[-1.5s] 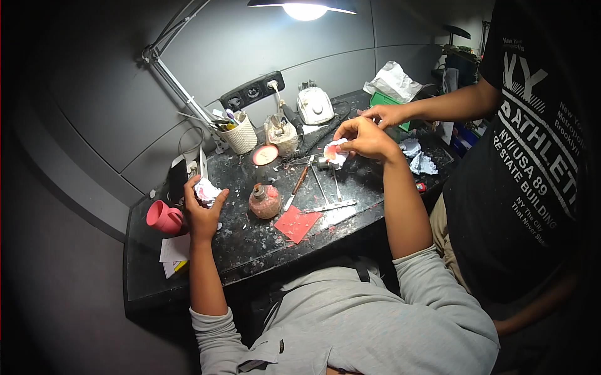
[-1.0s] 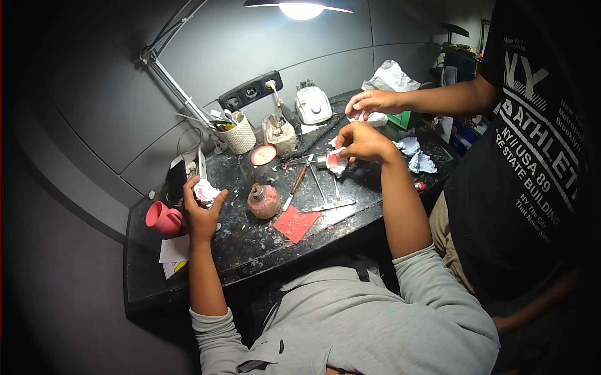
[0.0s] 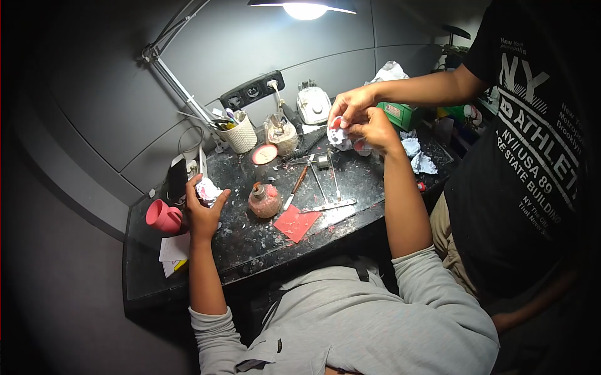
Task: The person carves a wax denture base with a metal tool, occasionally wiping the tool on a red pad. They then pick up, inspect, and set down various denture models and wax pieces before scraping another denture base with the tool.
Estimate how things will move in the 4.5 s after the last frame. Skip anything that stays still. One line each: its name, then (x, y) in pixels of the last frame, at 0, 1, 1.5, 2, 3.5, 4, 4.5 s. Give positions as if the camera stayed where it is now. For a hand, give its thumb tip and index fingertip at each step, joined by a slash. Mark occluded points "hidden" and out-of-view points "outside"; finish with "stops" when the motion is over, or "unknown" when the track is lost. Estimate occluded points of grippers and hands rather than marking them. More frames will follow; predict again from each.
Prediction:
white dental cast with pink wax denture base: (338, 131) (378, 153) stops
right hand: (346, 129)/(343, 120) (343, 135)/(346, 130) (336, 141)/(345, 141) (320, 176)/(324, 169) (308, 191)/(325, 195) stops

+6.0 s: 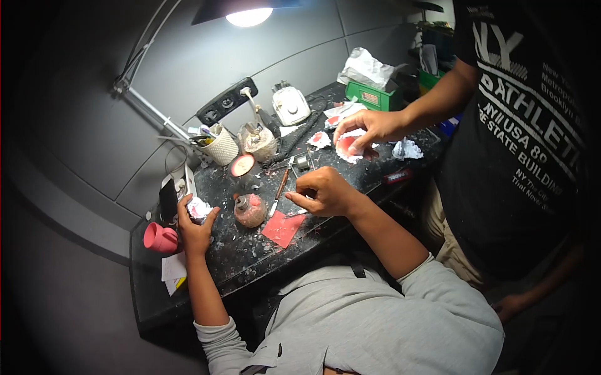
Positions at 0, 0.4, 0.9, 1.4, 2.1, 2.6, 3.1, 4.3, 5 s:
small white dental cast with pink marks: (198, 208) (204, 208) (207, 209) (206, 208) (206, 208) (207, 209) (210, 209) (194, 211) (176, 216)
left hand: (215, 207)/(191, 193) (217, 207)/(195, 193) (217, 208)/(195, 194) (217, 208)/(195, 194) (218, 208)/(196, 194) (220, 210)/(198, 196) (222, 212)/(201, 196) (218, 210)/(193, 196) (202, 203)/(170, 199)

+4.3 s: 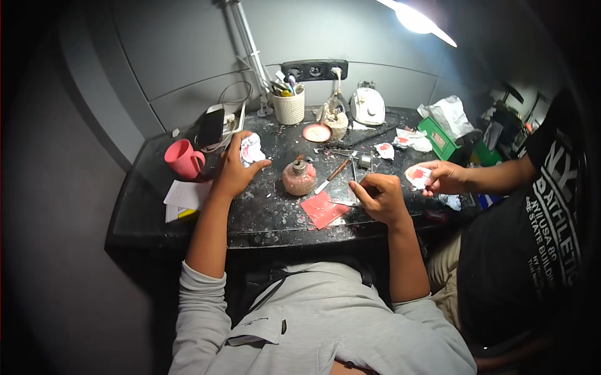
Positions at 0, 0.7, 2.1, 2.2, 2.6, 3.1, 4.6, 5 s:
small white dental cast with pink marks: (251, 149) (237, 143) (253, 163) (254, 164) (260, 167) (270, 168) stops
black pen with silver tip: hidden hidden hidden hidden hidden (281, 85) (408, 197) (478, 205)
left hand: (268, 161)/(251, 135) (261, 146)/(230, 125) (270, 174)/(253, 151) (272, 175)/(253, 152) (273, 175)/(257, 158) (277, 87)/(274, 80) (413, 200)/(417, 154) (419, 197)/(415, 163)
right hand: (353, 182)/(364, 191) (352, 181)/(362, 189) (402, 194)/(443, 162) (399, 188)/(425, 161) (389, 180)/(384, 182) (391, 180)/(388, 184) (403, 210)/(411, 180) (473, 196)/(465, 191)

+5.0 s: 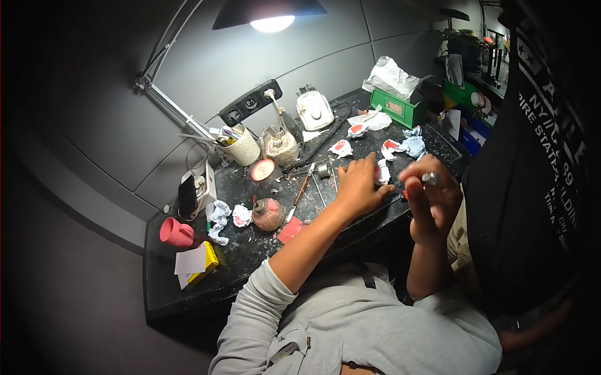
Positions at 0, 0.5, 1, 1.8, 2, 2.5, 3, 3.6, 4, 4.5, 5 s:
white dental cast with pink wax denture base: (380, 172) (305, 235) (270, 256) (211, 238) (215, 240) (221, 252) (221, 260) (236, 259) (248, 266) stops
flat metal wax knife: (327, 217) (327, 217) (327, 217) (327, 217) (327, 217) (327, 217) (327, 217) (327, 217) (312, 224) (325, 248) (350, 285)
black pen with silver tip: (429, 178) (378, 241) (313, 279) (324, 282) (323, 288) (307, 289) (296, 284) (303, 204) (305, 212) stops
left hand: (389, 182)/(370, 149) (325, 253)/(308, 209) (297, 277)/(273, 232) (236, 241)/(206, 221) (240, 242)/(211, 224) (253, 252)/(216, 233) (252, 268)/(221, 236) (238, 273)/(243, 231) (248, 278)/(252, 241) (251, 279)/(252, 250) (250, 279)/(249, 245)
right hand: (413, 174)/(409, 168) (403, 239)/(396, 222) (372, 261)/(350, 247) (356, 310)/(349, 273) (360, 309)/(352, 275) (359, 296)/(352, 271) (347, 295)/(345, 268) (326, 198)/(322, 191) (327, 220)/(320, 217) (316, 231)/(307, 235) (377, 317)/(365, 306)

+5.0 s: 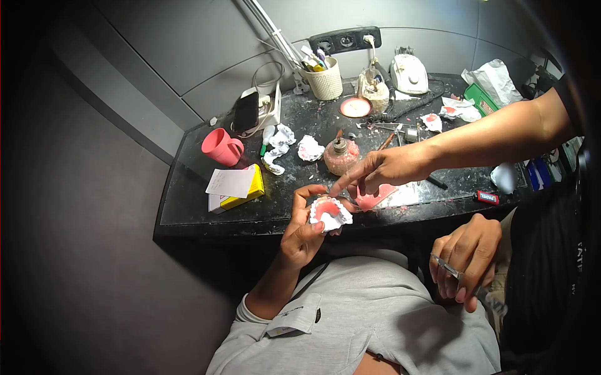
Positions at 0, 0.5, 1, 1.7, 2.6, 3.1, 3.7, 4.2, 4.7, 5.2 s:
white dental cast with pink wax denture base: (330, 213) (334, 213) (320, 210) (327, 227) (328, 227) (317, 228) (318, 232) (319, 231) (320, 231) (342, 226)
flat metal wax knife: (448, 268) (429, 262) (412, 243) (390, 266) (387, 260) (408, 210) (389, 223) (390, 221) (389, 219) (417, 242)
left hand: (316, 224)/(321, 184) (326, 225)/(326, 181) (325, 218)/(313, 184) (327, 225)/(339, 200) (323, 221)/(337, 204) (290, 218)/(326, 201) (292, 209)/(321, 210) (293, 210)/(321, 210) (295, 211)/(321, 209) (354, 252)/(323, 213)
right hand: (464, 310)/(460, 295) (406, 274)/(402, 253) (380, 239)/(384, 215) (346, 239)/(345, 224) (348, 239)/(347, 221) (369, 209)/(367, 200) (353, 225)/(347, 218) (352, 225)/(347, 218) (354, 224)/(347, 218) (377, 232)/(378, 216)

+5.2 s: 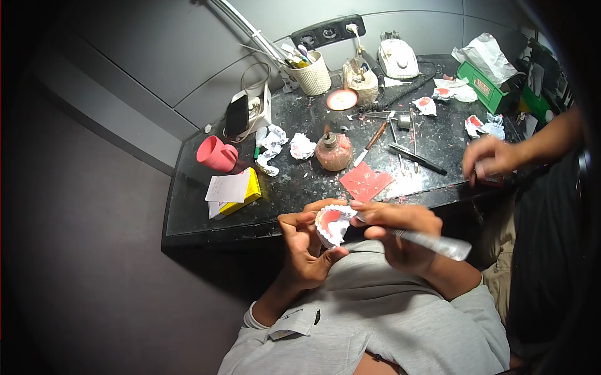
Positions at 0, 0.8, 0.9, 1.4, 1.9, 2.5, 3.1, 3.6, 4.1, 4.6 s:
white dental cast with pink wax denture base: (333, 224) (326, 231) (326, 231) (327, 229) (315, 228) (311, 230) (309, 229) (310, 229) (310, 229) (329, 228)
flat metal wax knife: (413, 236) (388, 262) (388, 261) (391, 254) (390, 213) (391, 216) (389, 216) (388, 215) (387, 214) (414, 241)
left hand: (348, 250)/(313, 212) (350, 261)/(309, 221) (349, 261)/(309, 221) (347, 257)/(311, 218) (280, 223)/(315, 202) (272, 222)/(309, 204) (271, 221)/(308, 201) (270, 220)/(308, 201) (271, 220)/(309, 201) (325, 254)/(310, 205)
right hand: (367, 228)/(368, 212) (348, 240)/(338, 219) (352, 241)/(339, 219) (353, 229)/(344, 217) (352, 220)/(344, 214) (351, 223)/(345, 215) (352, 225)/(349, 217) (353, 227)/(350, 219) (356, 225)/(351, 217) (373, 229)/(373, 217)

